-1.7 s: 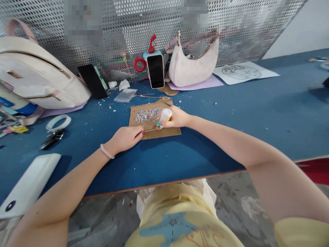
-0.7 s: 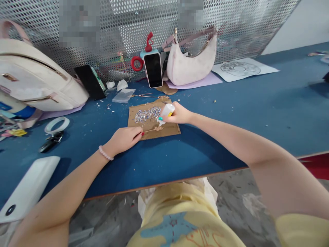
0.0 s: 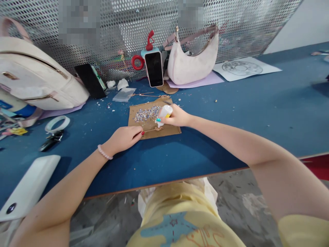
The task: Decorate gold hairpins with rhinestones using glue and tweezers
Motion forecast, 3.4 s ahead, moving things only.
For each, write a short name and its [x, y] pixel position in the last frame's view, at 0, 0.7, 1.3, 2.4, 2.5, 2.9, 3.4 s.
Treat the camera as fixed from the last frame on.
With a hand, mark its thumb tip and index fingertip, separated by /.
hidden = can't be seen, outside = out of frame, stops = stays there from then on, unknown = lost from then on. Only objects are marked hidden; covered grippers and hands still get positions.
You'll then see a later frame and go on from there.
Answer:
right hand: [155, 121]/[161, 121] [157, 114]/[161, 117] stops

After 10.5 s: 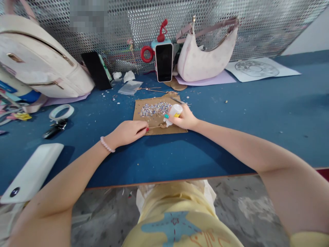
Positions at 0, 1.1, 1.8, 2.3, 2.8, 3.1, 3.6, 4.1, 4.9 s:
left hand: [147, 129]/[144, 133] [147, 129]/[145, 132] [147, 129]/[145, 132] [147, 129]/[146, 132] [147, 129]/[145, 132] [147, 130]/[146, 133] [145, 129]/[145, 130] [144, 126]/[144, 126] [143, 126]/[145, 125]

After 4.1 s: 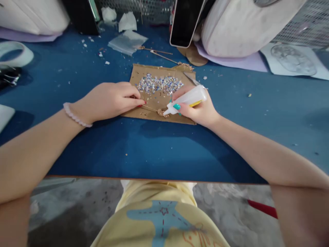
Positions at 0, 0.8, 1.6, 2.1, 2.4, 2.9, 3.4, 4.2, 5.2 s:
white glue bottle with yellow label: [187, 100] [186, 102] [186, 100] [186, 101] [183, 100] [183, 100] [178, 99] [180, 97] [182, 96]
right hand: [174, 107]/[173, 104] [171, 107]/[173, 108] [171, 107]/[172, 104] [168, 107]/[172, 106] [168, 107]/[170, 106] [168, 105]/[170, 104] [164, 106]/[165, 102] [165, 102]/[167, 98] [170, 98]/[171, 97]

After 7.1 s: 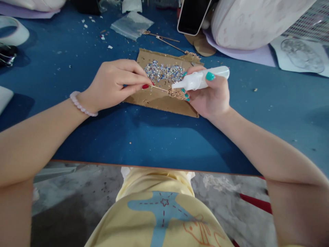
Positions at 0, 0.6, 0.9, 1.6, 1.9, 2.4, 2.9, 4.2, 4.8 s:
white glue bottle with yellow label: [202, 79] [204, 74] [207, 71] [214, 64] [231, 52] [261, 35] [275, 37] [257, 40] [256, 42]
gold hairpin with ornate head: [166, 91] [164, 81] [163, 84] [160, 78] [153, 58] [132, 46] [121, 48] [121, 46] [119, 43]
left hand: [146, 84]/[152, 85] [142, 76]/[149, 77] [143, 77]/[149, 79] [142, 76]/[146, 76] [134, 63]/[138, 66] [117, 52]/[123, 55] [107, 51]/[113, 53] [108, 46]/[113, 48] [107, 41]/[108, 44]
right hand: [205, 74]/[187, 79] [209, 67]/[193, 69] [212, 62]/[197, 65] [218, 59]/[210, 60] [236, 46]/[224, 50] [254, 39]/[261, 38] [276, 33]/[267, 41] [251, 46]/[257, 45] [251, 43]/[255, 46]

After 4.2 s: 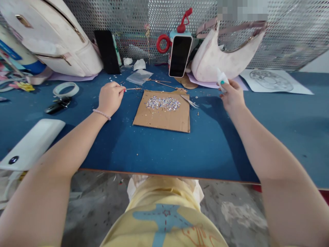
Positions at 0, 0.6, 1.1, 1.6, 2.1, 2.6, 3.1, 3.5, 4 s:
white glue bottle with yellow label: [222, 79] [222, 80] [226, 82] [225, 85] [223, 87] stops
gold hairpin with ornate head: [133, 89] [131, 88] [112, 79] [132, 82] [148, 92] [149, 94] [150, 97] [161, 118] [142, 124]
left hand: [125, 91]/[127, 91] [124, 88]/[125, 89] [108, 80]/[104, 80] [122, 86]/[123, 85] [130, 94]/[136, 93] [131, 96]/[136, 95] [131, 98]/[137, 96] [143, 112]/[149, 113] [134, 116]/[136, 116]

